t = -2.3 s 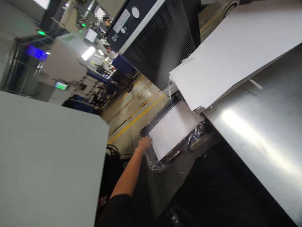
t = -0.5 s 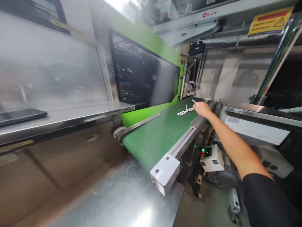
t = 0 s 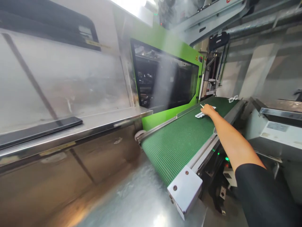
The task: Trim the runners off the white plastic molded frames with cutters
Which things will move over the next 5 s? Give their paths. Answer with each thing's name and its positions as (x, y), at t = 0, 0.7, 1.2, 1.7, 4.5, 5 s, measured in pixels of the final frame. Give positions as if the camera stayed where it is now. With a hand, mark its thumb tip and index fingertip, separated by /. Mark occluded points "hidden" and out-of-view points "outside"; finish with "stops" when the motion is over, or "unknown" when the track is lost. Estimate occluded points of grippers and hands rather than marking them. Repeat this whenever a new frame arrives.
cutters with cream handles: hidden outside (115, 209) (118, 210) (112, 222) (107, 222)
white plastic molded frame: (200, 115) outside outside outside outside outside
white plastic molded frame: (212, 108) (91, 205) outside outside outside outside
white curved plastic runner: (203, 107) outside outside outside outside outside
right hand: (198, 110)/(202, 110) outside (105, 222)/(105, 205) outside/(108, 213) outside/(105, 218) outside/(98, 223)

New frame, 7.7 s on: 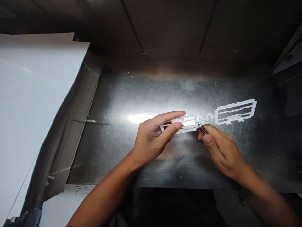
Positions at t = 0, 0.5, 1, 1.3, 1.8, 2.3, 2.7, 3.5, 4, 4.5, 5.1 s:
cutters with cream handles: (203, 130) (203, 131) (206, 110) (213, 110) (218, 88) (214, 130) (210, 118) (205, 120) (207, 123) (219, 123) (222, 126)
white plastic molded frame: (179, 125) (179, 125) (177, 121) (163, 120) (160, 137) (160, 148) (157, 140) (160, 142) (160, 142) (169, 148) (160, 146)
white plastic molded frame: (235, 112) (209, 107) (206, 87) (206, 87) (210, 87) (190, 137) (176, 103) (181, 110) (179, 107) (189, 117) (187, 117)
white curved plastic runner: (208, 118) (200, 112) (189, 86) (189, 86) (199, 105) (212, 152) (205, 95) (212, 102) (209, 99) (219, 107) (213, 109)
left hand: (182, 123)/(185, 114) (182, 122)/(184, 115) (179, 116)/(179, 111) (167, 104)/(167, 113) (172, 106)/(171, 113) (184, 124)/(179, 127) (168, 103)/(161, 110) (172, 109)/(165, 115) (170, 106)/(163, 113) (179, 117)/(173, 122) (182, 115)/(178, 112)
right hand: (203, 134)/(201, 142) (200, 132)/(201, 142) (203, 114)/(202, 103) (209, 112)/(209, 100) (204, 88)/(205, 98) (204, 133)/(199, 127) (214, 119)/(208, 102) (207, 123)/(208, 99) (202, 126)/(202, 108) (204, 120)/(204, 128) (208, 123)/(206, 131)

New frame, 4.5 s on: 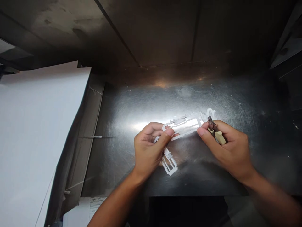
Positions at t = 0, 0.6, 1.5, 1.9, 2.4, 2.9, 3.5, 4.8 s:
cutters with cream handles: (214, 129) (217, 132) (201, 128) (201, 127) (201, 127) (202, 127) (201, 132) (194, 130)
white plastic molded frame: (167, 159) (160, 157) (164, 154) (165, 153) (166, 154) (166, 154) (168, 154) (133, 159)
white plastic molded frame: (182, 127) (183, 126) (172, 121) (174, 123) (175, 125) (175, 125) (178, 125) (149, 125)
white curved plastic runner: (209, 115) (205, 118) (200, 110) (204, 114) (205, 116) (205, 117) (202, 120) (186, 122)
left hand: (174, 127)/(170, 132) (177, 124)/(175, 120) (161, 123)/(157, 117) (163, 126)/(160, 118) (164, 127)/(162, 118) (166, 127)/(163, 119) (169, 122)/(168, 117) (164, 131)/(171, 133)
right hand: (199, 127)/(200, 135) (203, 130)/(202, 138) (202, 130)/(205, 103) (202, 130)/(206, 103) (202, 131)/(206, 103) (202, 131)/(203, 108) (202, 134)/(195, 125) (195, 136)/(194, 120)

